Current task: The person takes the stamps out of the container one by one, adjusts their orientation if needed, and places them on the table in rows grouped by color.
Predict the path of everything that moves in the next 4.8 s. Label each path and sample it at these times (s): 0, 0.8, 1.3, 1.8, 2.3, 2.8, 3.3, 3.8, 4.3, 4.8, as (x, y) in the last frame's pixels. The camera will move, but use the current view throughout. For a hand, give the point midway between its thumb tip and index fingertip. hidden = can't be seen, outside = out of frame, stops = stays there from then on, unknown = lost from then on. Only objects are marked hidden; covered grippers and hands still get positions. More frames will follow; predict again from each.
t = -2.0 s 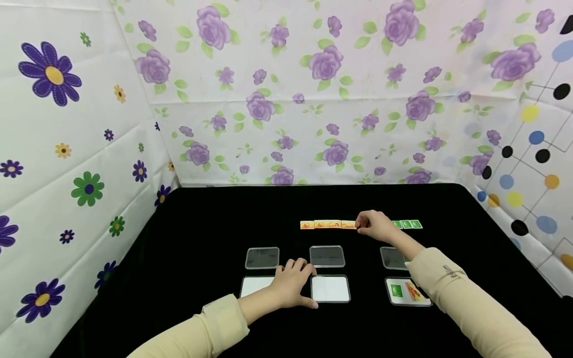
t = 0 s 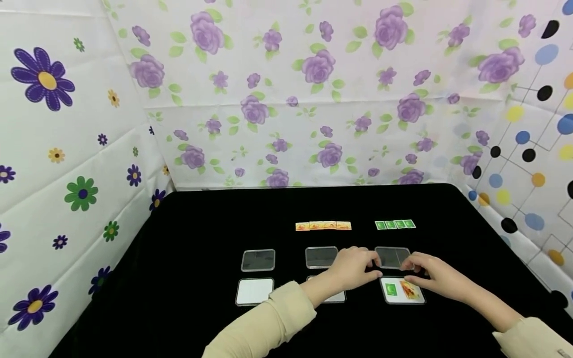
green stamp: (390, 289) (391, 289) (392, 289) (391, 288) (392, 289) (392, 289) (393, 289) (392, 289) (389, 286) (386, 260)
left hand: (374, 267) (387, 282) (386, 284) (387, 284) (387, 286) (387, 286) (388, 286) (386, 287) (383, 281) (378, 258)
right hand: (395, 272) (399, 284) stops

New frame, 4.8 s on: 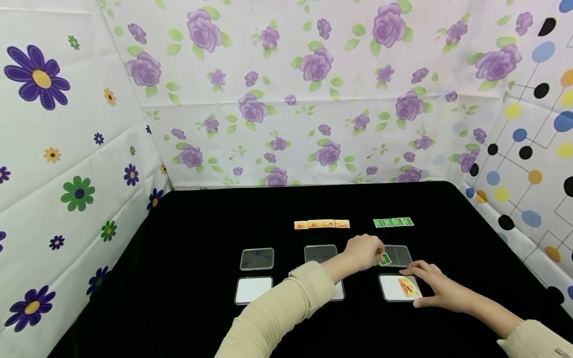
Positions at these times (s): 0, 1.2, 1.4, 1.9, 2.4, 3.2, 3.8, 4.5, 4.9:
green stamp: (385, 259) (367, 227) (368, 223) stops
left hand: (377, 256) (356, 224) (357, 218) (362, 213) (359, 214) (354, 213) (350, 214) (365, 227) (364, 232)

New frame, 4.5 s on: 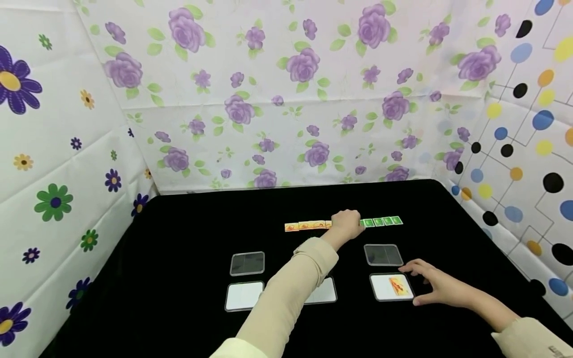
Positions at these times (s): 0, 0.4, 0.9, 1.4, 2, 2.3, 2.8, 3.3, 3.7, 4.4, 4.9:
left hand: (354, 227) (354, 232) (367, 248) (386, 273) (393, 283) (395, 284) (394, 283) (391, 284) (393, 282) (385, 279) (379, 277)

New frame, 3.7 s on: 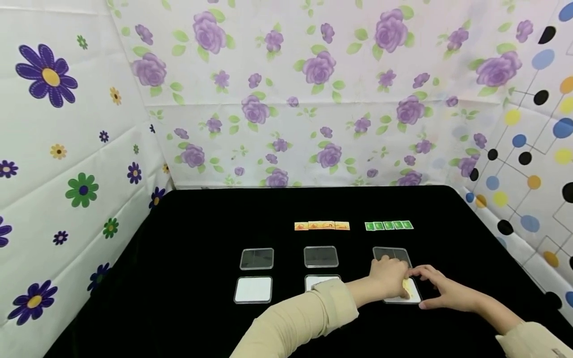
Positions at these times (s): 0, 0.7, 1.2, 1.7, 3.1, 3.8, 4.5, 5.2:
orange stamp: (406, 287) (401, 290) (399, 290) (390, 283) (341, 259) (297, 241) (287, 230) (286, 227)
left hand: (402, 285) (394, 282) (388, 279) (381, 272) (331, 250) (290, 234) (279, 224) (277, 223)

